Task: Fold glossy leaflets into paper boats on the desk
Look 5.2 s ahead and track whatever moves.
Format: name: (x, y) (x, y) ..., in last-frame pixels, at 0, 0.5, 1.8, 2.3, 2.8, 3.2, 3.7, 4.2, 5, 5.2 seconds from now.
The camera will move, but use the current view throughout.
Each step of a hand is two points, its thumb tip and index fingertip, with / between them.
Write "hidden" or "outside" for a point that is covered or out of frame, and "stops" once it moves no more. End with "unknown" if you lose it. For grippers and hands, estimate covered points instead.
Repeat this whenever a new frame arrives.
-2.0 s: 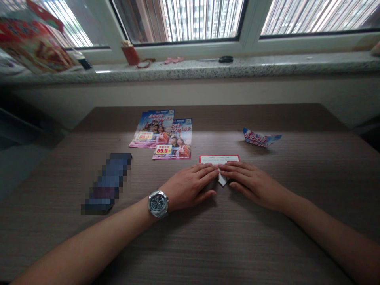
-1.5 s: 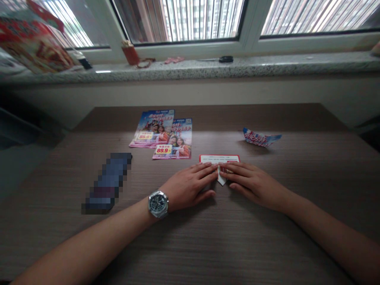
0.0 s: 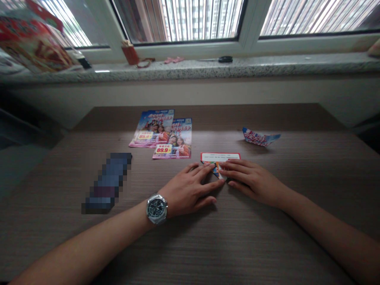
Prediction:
left hand: (216, 201)/(224, 182) (214, 189)/(222, 179) (207, 180)/(215, 171) (200, 171)/(205, 161) (212, 191)/(219, 172) (213, 191)/(219, 173) (218, 199)/(226, 175) (218, 197)/(226, 179) (218, 197)/(225, 175) (218, 195)/(224, 174)
right hand: (232, 183)/(219, 174) (232, 183)/(219, 174) (224, 180)/(220, 174) (224, 181)/(220, 174) (225, 181)/(218, 173) (230, 174)/(222, 170) (229, 175)/(228, 175) (238, 164)/(237, 164) (236, 170)/(229, 166) (233, 176)/(223, 168)

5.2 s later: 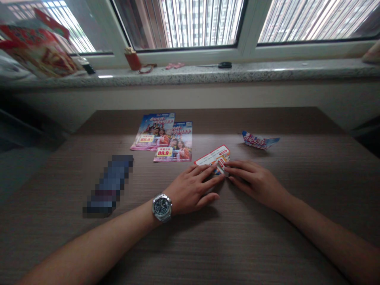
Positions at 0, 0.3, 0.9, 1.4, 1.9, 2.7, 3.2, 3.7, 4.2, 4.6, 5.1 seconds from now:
partly folded glossy leaflet: (217, 162) (217, 162) (216, 166) (219, 171) stops
right hand: (233, 179)/(223, 171) (233, 181)/(221, 174) (234, 182)/(225, 174) (236, 176)/(226, 168) (235, 167)/(235, 168) (229, 179)/(231, 180) (225, 191)/(225, 190) (236, 171)/(236, 172) (234, 170)/(235, 170) (225, 189)/(226, 189) (225, 191)/(225, 190)

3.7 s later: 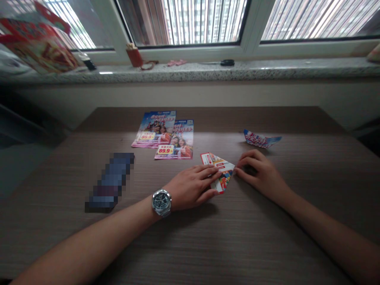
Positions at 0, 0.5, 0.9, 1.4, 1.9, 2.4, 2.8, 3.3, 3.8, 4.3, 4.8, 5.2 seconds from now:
left hand: (218, 194)/(225, 174) (218, 194)/(225, 174) (218, 194)/(224, 174) (218, 194)/(223, 175) (217, 194)/(224, 174) (218, 194)/(224, 175) (216, 189)/(222, 170) (216, 190)/(222, 171) (216, 191)/(224, 174) (217, 183)/(225, 173) (210, 172)/(210, 157) (210, 172)/(210, 159)
right hand: (237, 169)/(237, 170) (235, 168)/(236, 169) (226, 187)/(227, 187) (226, 189)/(226, 188) (231, 177)/(222, 167) (231, 177)/(223, 167) (231, 183)/(221, 176) (232, 180)/(222, 176) (232, 170)/(228, 164) (230, 171)/(226, 162) (229, 172)/(225, 160) (229, 172)/(226, 156)

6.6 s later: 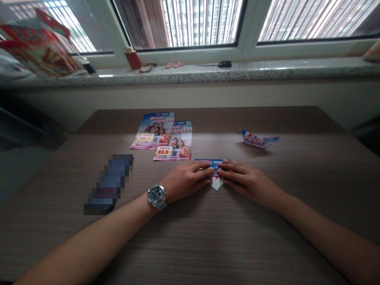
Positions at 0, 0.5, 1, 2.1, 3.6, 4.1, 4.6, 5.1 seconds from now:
partly folded glossy leaflet: (216, 171) (216, 171) (216, 169) (221, 176) stops
left hand: (210, 182)/(215, 172) (210, 184)/(216, 174) (214, 190)/(221, 178) (214, 195)/(221, 178) (214, 198)/(220, 179) (215, 197)/(220, 179) stops
right hand: (228, 181)/(217, 173) (228, 183)/(216, 175) (227, 183)/(219, 173) (229, 187)/(218, 176) (230, 187)/(219, 179) (231, 179)/(222, 174) (224, 171)/(223, 172) (221, 160)/(222, 161)

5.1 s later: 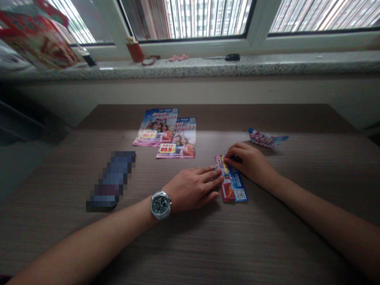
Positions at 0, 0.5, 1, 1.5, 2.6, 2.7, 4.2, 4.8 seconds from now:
right hand: (226, 159)/(227, 160) (226, 154)/(228, 156) (228, 166)/(229, 167) (231, 182)/(233, 183) (231, 174)/(232, 175) (230, 174)/(232, 176) (230, 174)/(231, 176) (225, 154)/(227, 156)

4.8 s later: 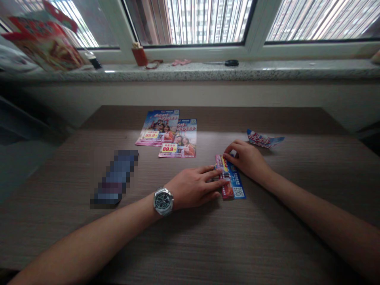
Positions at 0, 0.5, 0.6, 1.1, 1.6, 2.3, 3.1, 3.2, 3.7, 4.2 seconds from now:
partly folded glossy leaflet: (227, 177) (227, 177) (226, 177) (225, 176) (226, 176) (225, 176) (221, 170) (222, 170) (222, 170) (223, 172)
left hand: (218, 195)/(229, 182) (219, 194)/(228, 182) (219, 194)/(228, 182) (219, 194)/(228, 183) (218, 194)/(228, 182) (220, 196)/(227, 182) (219, 191)/(223, 176) (218, 191)/(221, 172) (214, 183)/(220, 171) (221, 195)/(222, 176)
right hand: (225, 154)/(226, 156) (228, 163)/(227, 163) (229, 169)/(228, 168) (234, 192)/(233, 186) (237, 191)/(233, 183) (235, 187)/(224, 173) (237, 186)/(226, 173) (237, 186)/(226, 174) (238, 184)/(229, 171) (242, 179)/(230, 172)

